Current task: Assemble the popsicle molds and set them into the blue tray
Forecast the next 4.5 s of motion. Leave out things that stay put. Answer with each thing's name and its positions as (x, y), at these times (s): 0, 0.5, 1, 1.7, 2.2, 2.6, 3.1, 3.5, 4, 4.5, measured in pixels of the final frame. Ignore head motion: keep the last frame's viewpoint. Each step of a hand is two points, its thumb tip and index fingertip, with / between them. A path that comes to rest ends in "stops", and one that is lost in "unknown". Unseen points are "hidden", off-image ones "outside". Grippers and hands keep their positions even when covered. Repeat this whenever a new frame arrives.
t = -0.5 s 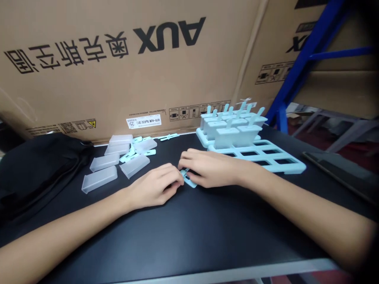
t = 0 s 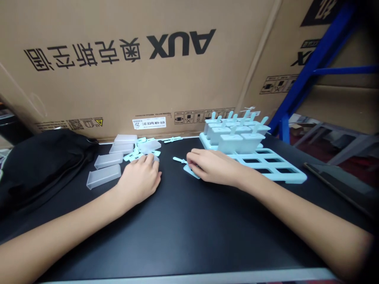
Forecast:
translucent popsicle mold cup: (146, 175) (156, 186) (174, 160) (165, 155) (172, 157) (176, 164) (176, 173) (177, 181) (174, 179) (165, 171)
light blue slotted lid: (191, 171) (191, 167) (201, 160) (178, 157) (176, 163) (174, 170) (176, 175) (175, 167) (171, 165) (168, 158)
light blue popsicle stick: (179, 160) (179, 160) (179, 160) (179, 160) (179, 160) (179, 160) (179, 160) (179, 160) (179, 160) (187, 160)
left hand: (160, 171)/(155, 171) (153, 197)/(159, 188) (174, 155)/(174, 156) (162, 150)/(165, 144) (184, 167)/(174, 148) (175, 161)/(178, 163) (172, 171)/(184, 165) (176, 166)/(170, 182) (176, 164)/(166, 180) (177, 161)/(168, 156)
right hand: (190, 166)/(193, 168) (192, 169)/(190, 169) (201, 163)/(201, 166) (181, 166)/(187, 156) (179, 169)/(186, 153) (179, 181)/(174, 163) (186, 178)/(176, 170) (179, 177)/(176, 164) (174, 183)/(179, 170) (191, 161)/(186, 154)

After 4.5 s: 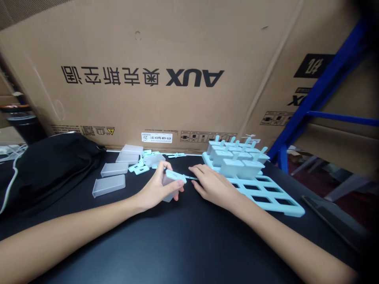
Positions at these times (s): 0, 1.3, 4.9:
translucent popsicle mold cup: (171, 188) (185, 194) hidden
light blue slotted lid: (176, 176) (185, 183) hidden
light blue popsicle stick: (191, 177) (196, 169) hidden
left hand: (184, 180)/(174, 173) (189, 197)/(194, 192) (176, 189)/(172, 183)
right hand: (195, 179)/(189, 171) (187, 189)/(196, 181) unknown

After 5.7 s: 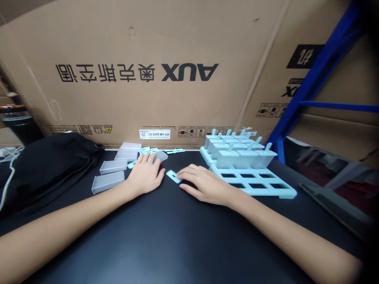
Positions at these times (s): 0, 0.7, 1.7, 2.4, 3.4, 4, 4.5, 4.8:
translucent popsicle mold cup: (160, 157) (175, 166) hidden hidden (181, 179) (197, 179) (221, 170) (231, 166)
light blue slotted lid: (174, 177) (189, 174) (173, 188) (174, 184) (182, 168) (196, 167) (222, 159) (235, 155)
light blue popsicle stick: (176, 151) (176, 151) (176, 151) (170, 153) (180, 151) (197, 160) hidden hidden
left hand: (163, 170)/(161, 164) (177, 178)/(175, 158) (181, 196)/(183, 181) (181, 194)/(181, 181) (179, 182)/(170, 171) (185, 195)/(175, 175) (183, 194)/(183, 187) (181, 194)/(184, 191)
right hand: (182, 186)/(177, 181) (189, 177)/(188, 173) (175, 185)/(177, 204) (179, 157)/(174, 153) (182, 162)/(183, 156) (205, 173)/(199, 167) unknown

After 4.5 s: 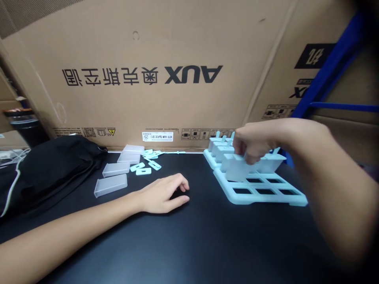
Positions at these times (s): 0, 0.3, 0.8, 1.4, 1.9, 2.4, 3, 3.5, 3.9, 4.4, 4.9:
translucent popsicle mold cup: (226, 175) (236, 171) (234, 174) (234, 174) (239, 172) stops
translucent popsicle mold cup: (134, 148) (134, 148) (134, 148) (134, 148) (134, 148) (134, 148) (132, 148) (129, 148) (175, 158) (197, 184) (198, 185)
translucent popsicle mold cup: (111, 185) (111, 185) (111, 185) (111, 185) (115, 182) (137, 188) (140, 189) (140, 187) (143, 183) stops
translucent popsicle mold cup: (116, 169) (116, 169) (116, 169) (116, 169) (119, 168) (140, 174) (145, 175) (145, 174) (147, 170) stops
light blue slotted lid: (228, 163) (240, 159) hidden hidden (237, 159) (244, 166) stops
light blue slotted lid: (143, 171) (143, 171) (143, 171) (143, 171) (143, 171) (143, 171) (143, 171) (143, 171) (143, 171) (143, 171) (185, 185)
left hand: (186, 199)/(187, 192) (185, 200)/(187, 196) (184, 201)/(186, 201) (182, 201)/(184, 201) (115, 179)/(114, 175) (138, 181)/(138, 181) (143, 188)/(141, 182) (140, 181)/(141, 179) (122, 159)/(123, 160) (144, 190)/(145, 183) (188, 196)/(179, 189)

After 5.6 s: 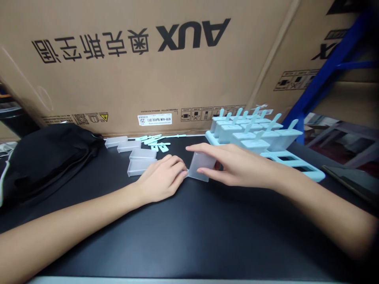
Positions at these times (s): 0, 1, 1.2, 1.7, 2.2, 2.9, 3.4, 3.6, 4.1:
translucent popsicle mold cup: (202, 166) (190, 171) (191, 171) (189, 174) (188, 175) (209, 160) (204, 166) (210, 157) (201, 175)
light blue slotted lid: hidden (187, 183) (188, 182) (188, 182) (186, 184) (194, 168) (186, 157) (193, 150) (188, 161)
light blue popsicle stick: hidden hidden hidden hidden hidden (165, 135) (174, 152) (171, 139) (180, 153)
left hand: (187, 175)/(186, 173) (183, 187)/(183, 175) (184, 188)/(183, 175) (186, 188)/(185, 176) (161, 168)/(169, 169) (162, 140)/(166, 138) (177, 153)/(167, 148) (176, 143)/(165, 137) (190, 163)/(190, 148)
right hand: (204, 170)/(188, 150) (193, 175)/(176, 151) (193, 176)/(175, 154) (193, 179)/(174, 163) (191, 179)/(173, 167) (207, 166)/(205, 155) (199, 167)/(210, 155) (206, 159)/(217, 147) (197, 174)/(196, 154)

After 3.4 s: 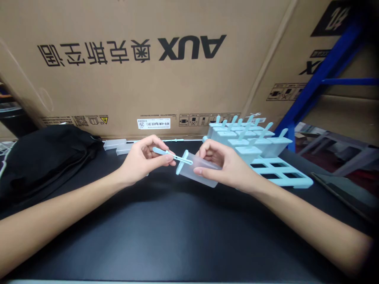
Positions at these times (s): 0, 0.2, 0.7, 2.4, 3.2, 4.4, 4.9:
translucent popsicle mold cup: (200, 170) (206, 162) (196, 179) hidden (289, 157) stops
translucent popsicle mold cup: (138, 170) (138, 170) (138, 170) (138, 170) (138, 170) (137, 164) (159, 177)
translucent popsicle mold cup: (137, 157) (137, 157) (137, 157) (137, 157) (137, 157) (154, 155) (166, 155)
light blue slotted lid: (182, 162) (190, 155) (185, 165) hidden (295, 149) stops
light blue popsicle stick: (172, 156) (169, 144) (178, 158) hidden (304, 141) stops
light blue slotted lid: (161, 151) (161, 151) (161, 151) (161, 151) (161, 151) (174, 160) hidden
left hand: (175, 158)/(165, 153) (173, 148)/(163, 142) (186, 168)/(187, 153) (185, 200)/(194, 201) (181, 188)/(183, 188) (168, 179)/(167, 181) (180, 216)/(178, 224)
right hand: (195, 171)/(205, 160) (201, 164)/(212, 153) (193, 178)/(192, 159) unknown

